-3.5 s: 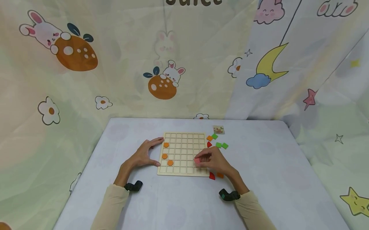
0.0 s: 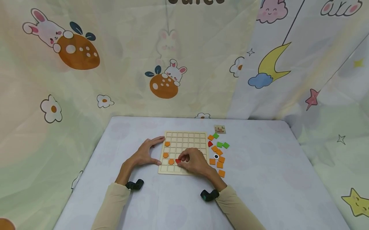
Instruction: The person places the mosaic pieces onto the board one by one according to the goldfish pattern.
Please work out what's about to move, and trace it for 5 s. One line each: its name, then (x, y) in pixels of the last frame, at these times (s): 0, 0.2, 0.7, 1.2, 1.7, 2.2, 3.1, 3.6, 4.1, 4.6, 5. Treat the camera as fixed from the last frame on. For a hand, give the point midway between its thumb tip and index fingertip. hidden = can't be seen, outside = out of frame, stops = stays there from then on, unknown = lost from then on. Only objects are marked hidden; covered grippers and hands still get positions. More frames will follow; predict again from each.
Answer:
black and white eye tile: (216, 156) (216, 156) (216, 156) (216, 156) (216, 156) (216, 156) (217, 157) (214, 154) (206, 154) (200, 154) (197, 155)
right hand: (179, 163) (179, 163) (183, 164) (197, 156) (210, 154) (215, 157) (217, 158) (214, 155) (206, 156) (200, 156) (196, 156)

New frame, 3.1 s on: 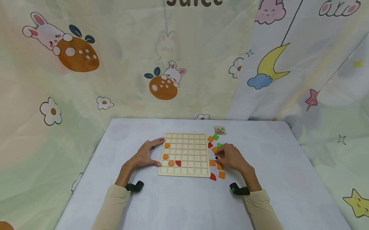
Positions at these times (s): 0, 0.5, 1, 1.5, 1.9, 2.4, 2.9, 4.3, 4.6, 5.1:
black and white eye tile: (217, 158) (214, 155) (206, 155) (200, 155) (197, 156) (189, 156) (182, 155) (178, 157) stops
right hand: (217, 160) (214, 157) (206, 157) (200, 158) (196, 158) (188, 158) (182, 157) (179, 157) (179, 157) (183, 156)

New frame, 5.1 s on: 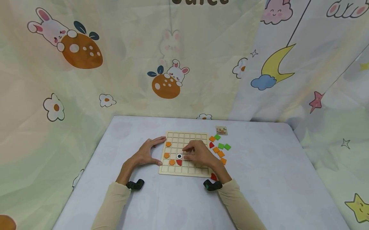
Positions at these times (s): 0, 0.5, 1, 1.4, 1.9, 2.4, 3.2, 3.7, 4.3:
right hand: (184, 155) (199, 153) (215, 154) (222, 158) (224, 162) (225, 162) (225, 161) (224, 160) (221, 160)

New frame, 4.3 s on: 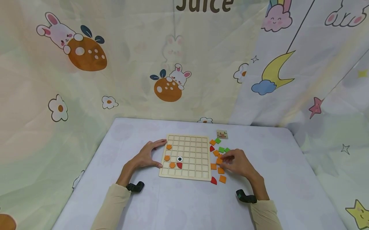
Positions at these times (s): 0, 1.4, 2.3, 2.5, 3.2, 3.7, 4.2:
orange square tile: (219, 161) (204, 158) (194, 157) (192, 156) (188, 155) (186, 154) (183, 153)
right hand: (221, 163) (206, 160) (196, 158) (195, 157) (190, 156) (188, 155) (184, 154)

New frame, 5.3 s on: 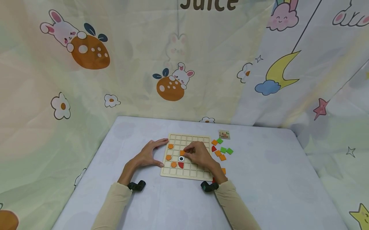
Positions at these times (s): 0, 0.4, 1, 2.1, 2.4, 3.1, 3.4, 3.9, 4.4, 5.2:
right hand: (184, 154) (184, 154) (187, 153) (209, 148) (213, 148) (214, 149) (214, 149) (215, 150) stops

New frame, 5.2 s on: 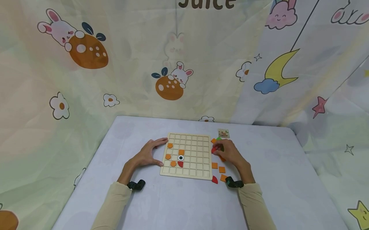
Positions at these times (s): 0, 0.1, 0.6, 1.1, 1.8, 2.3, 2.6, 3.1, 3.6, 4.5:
red quarter-circle tile: (214, 150) (214, 150) (210, 148) (201, 146) (192, 147) (190, 147) (188, 146) (186, 146) (184, 145) (182, 147)
right hand: (215, 151) (215, 151) (211, 149) (202, 148) (193, 149) (191, 149) (189, 148) (187, 147) (184, 146) (184, 146)

